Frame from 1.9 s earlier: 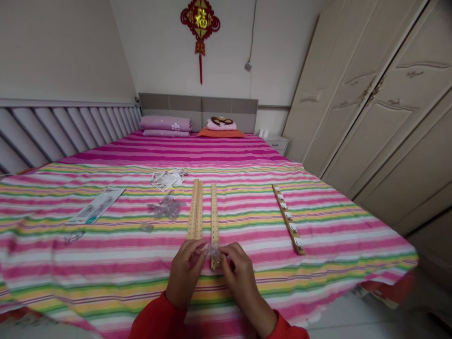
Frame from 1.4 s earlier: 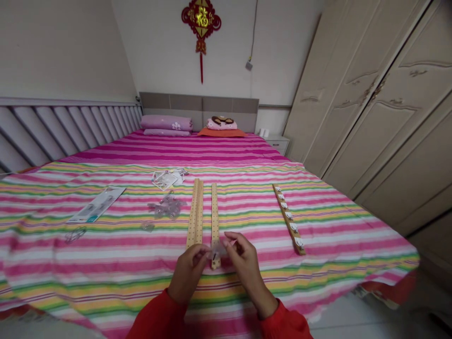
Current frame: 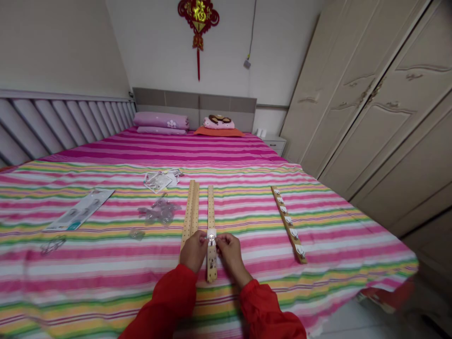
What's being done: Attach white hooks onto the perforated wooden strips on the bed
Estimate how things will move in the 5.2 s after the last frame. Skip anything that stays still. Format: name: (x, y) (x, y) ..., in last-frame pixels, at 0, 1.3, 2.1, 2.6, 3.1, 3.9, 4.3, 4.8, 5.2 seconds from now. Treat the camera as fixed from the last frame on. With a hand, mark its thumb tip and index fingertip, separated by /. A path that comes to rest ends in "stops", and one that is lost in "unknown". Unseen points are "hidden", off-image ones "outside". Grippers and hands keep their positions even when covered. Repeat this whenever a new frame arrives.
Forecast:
clear adhesive hook: (137, 234) (137, 234) (137, 234) (137, 234) (137, 234) (137, 238) (169, 249) (198, 268) (207, 269)
left hand: (206, 239)/(208, 238) (208, 241)/(212, 235) (208, 243)/(211, 235) (209, 243)/(211, 235) (133, 233)/(139, 226) (135, 244)/(132, 239) (171, 251)/(165, 247) (190, 266)/(194, 260) (206, 267)/(210, 264)
right hand: (216, 238)/(217, 240) (217, 240)/(210, 232) (216, 242)/(210, 232) (217, 243)/(214, 233) (217, 242)/(214, 239) (218, 243)/(215, 241) (222, 241)/(219, 241) (209, 248)/(203, 250) (211, 257)/(211, 259)

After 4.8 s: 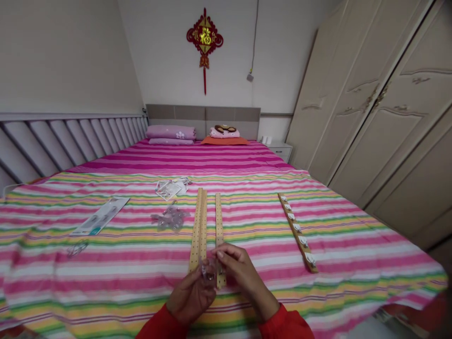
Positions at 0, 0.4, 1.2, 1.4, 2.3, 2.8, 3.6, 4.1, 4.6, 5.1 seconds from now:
clear adhesive hook: (208, 271) (217, 272) (220, 231) stops
left hand: (201, 269)/(205, 264) (216, 270)/(219, 269) (219, 229)/(217, 229) (218, 226)/(216, 227) (216, 228)/(217, 228) (216, 230)/(219, 224) (217, 232)/(220, 226) (187, 230)/(187, 229) unknown
right hand: (219, 251)/(213, 254) (221, 260)/(221, 263) (223, 224)/(224, 228) (222, 223)/(224, 225) (223, 224)/(225, 225) (222, 224)/(225, 225) (221, 223)/(226, 225) (227, 223)/(227, 224) stops

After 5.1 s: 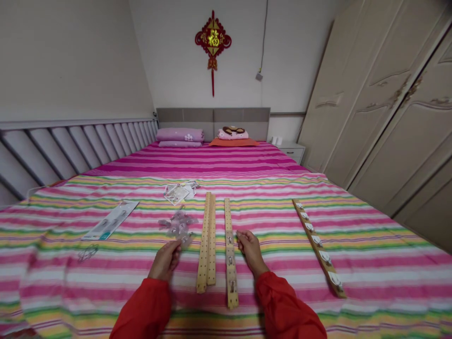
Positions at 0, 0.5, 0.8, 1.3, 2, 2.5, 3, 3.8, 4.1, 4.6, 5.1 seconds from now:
clear adhesive hook: (185, 241) (201, 246) (216, 246) (222, 252) (236, 286) (238, 298) (229, 225) stops
left hand: (183, 240)/(177, 248) (199, 244)/(194, 248) (209, 248)/(206, 254) (217, 253)/(214, 258) (224, 283)/(226, 278) (233, 282)/(234, 278) (229, 224)/(226, 220) (226, 223)/(225, 221) (224, 224)/(225, 222) (224, 225)/(227, 220) (226, 224)/(229, 225)
right hand: (238, 232)/(238, 234) (236, 236)/(235, 237) (223, 246)/(222, 240) (230, 246)/(226, 239) (233, 264)/(229, 271) (239, 290)/(234, 285) (232, 225)/(236, 226) (231, 221)/(233, 222) (231, 222)/(233, 223) (231, 223)/(231, 218) (230, 224)/(226, 218)

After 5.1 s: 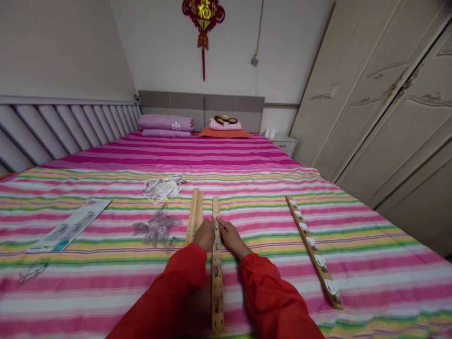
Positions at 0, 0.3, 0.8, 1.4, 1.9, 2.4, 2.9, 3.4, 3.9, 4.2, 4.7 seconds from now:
clear adhesive hook: hidden hidden hidden (168, 240) (187, 253) (207, 259) (210, 265) (213, 262) (218, 266) (216, 252) (218, 241)
left hand: (214, 225)/(218, 226) (214, 225)/(217, 227) (179, 236)/(181, 235) (172, 239)/(171, 244) (184, 249)/(187, 245) (200, 256)/(201, 253) (204, 257)/(205, 255) (209, 263)/(208, 258) (211, 275)/(218, 270) (211, 267)/(217, 260) (214, 247)/(214, 242)
right hand: (219, 225)/(214, 218) (219, 226)/(214, 220) (230, 233)/(229, 229) (233, 243)/(232, 240) (229, 250)/(227, 249) (214, 268)/(217, 245) (217, 265)/(218, 260) (221, 261)/(221, 250) (224, 258)/(223, 264) (221, 257)/(221, 258) (221, 243)/(223, 244)

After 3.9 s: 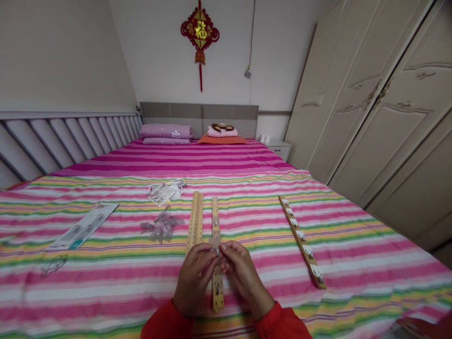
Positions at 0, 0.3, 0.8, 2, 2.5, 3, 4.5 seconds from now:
perforated wooden strip with clear hooks: (216, 240) (216, 240) (216, 240) (216, 240) (216, 240) (216, 240) (220, 260)
clear adhesive hook: (218, 250) (216, 237) (217, 224) (215, 201) (215, 202) (214, 203) (219, 234)
left hand: (212, 259)/(218, 255) (212, 254)/(217, 248) (214, 237)/(214, 235) (212, 210)/(213, 210) (212, 210)/(213, 210) (214, 210)/(217, 211) unknown
right hand: (223, 244)/(222, 251) (220, 244)/(220, 246) (220, 234)/(221, 236) (219, 210)/(219, 211) (218, 210)/(219, 211) (218, 211)/(214, 206) (224, 235)/(225, 228)

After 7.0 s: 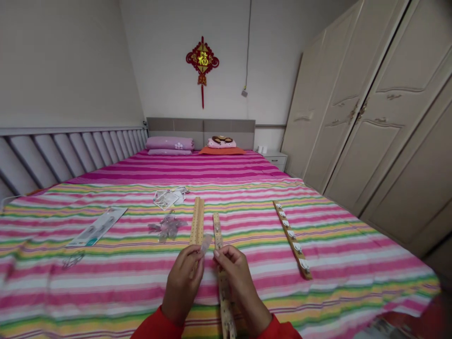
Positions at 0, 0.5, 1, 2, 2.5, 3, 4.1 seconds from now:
clear adhesive hook: (207, 244) (216, 245) (219, 229) (216, 216) (216, 218) stops
left hand: (198, 260)/(205, 256) (208, 258)/(216, 256) (218, 239)/(220, 236) (215, 214)/(213, 218) (214, 220)/(213, 220) (214, 221)/(213, 221) (219, 214)/(215, 216)
right hand: (215, 251)/(218, 260) (215, 251)/(218, 256) (221, 233)/(223, 238) (219, 218)/(222, 220) (218, 218)/(221, 220) (217, 219)/(223, 219) (217, 218)/(221, 223)

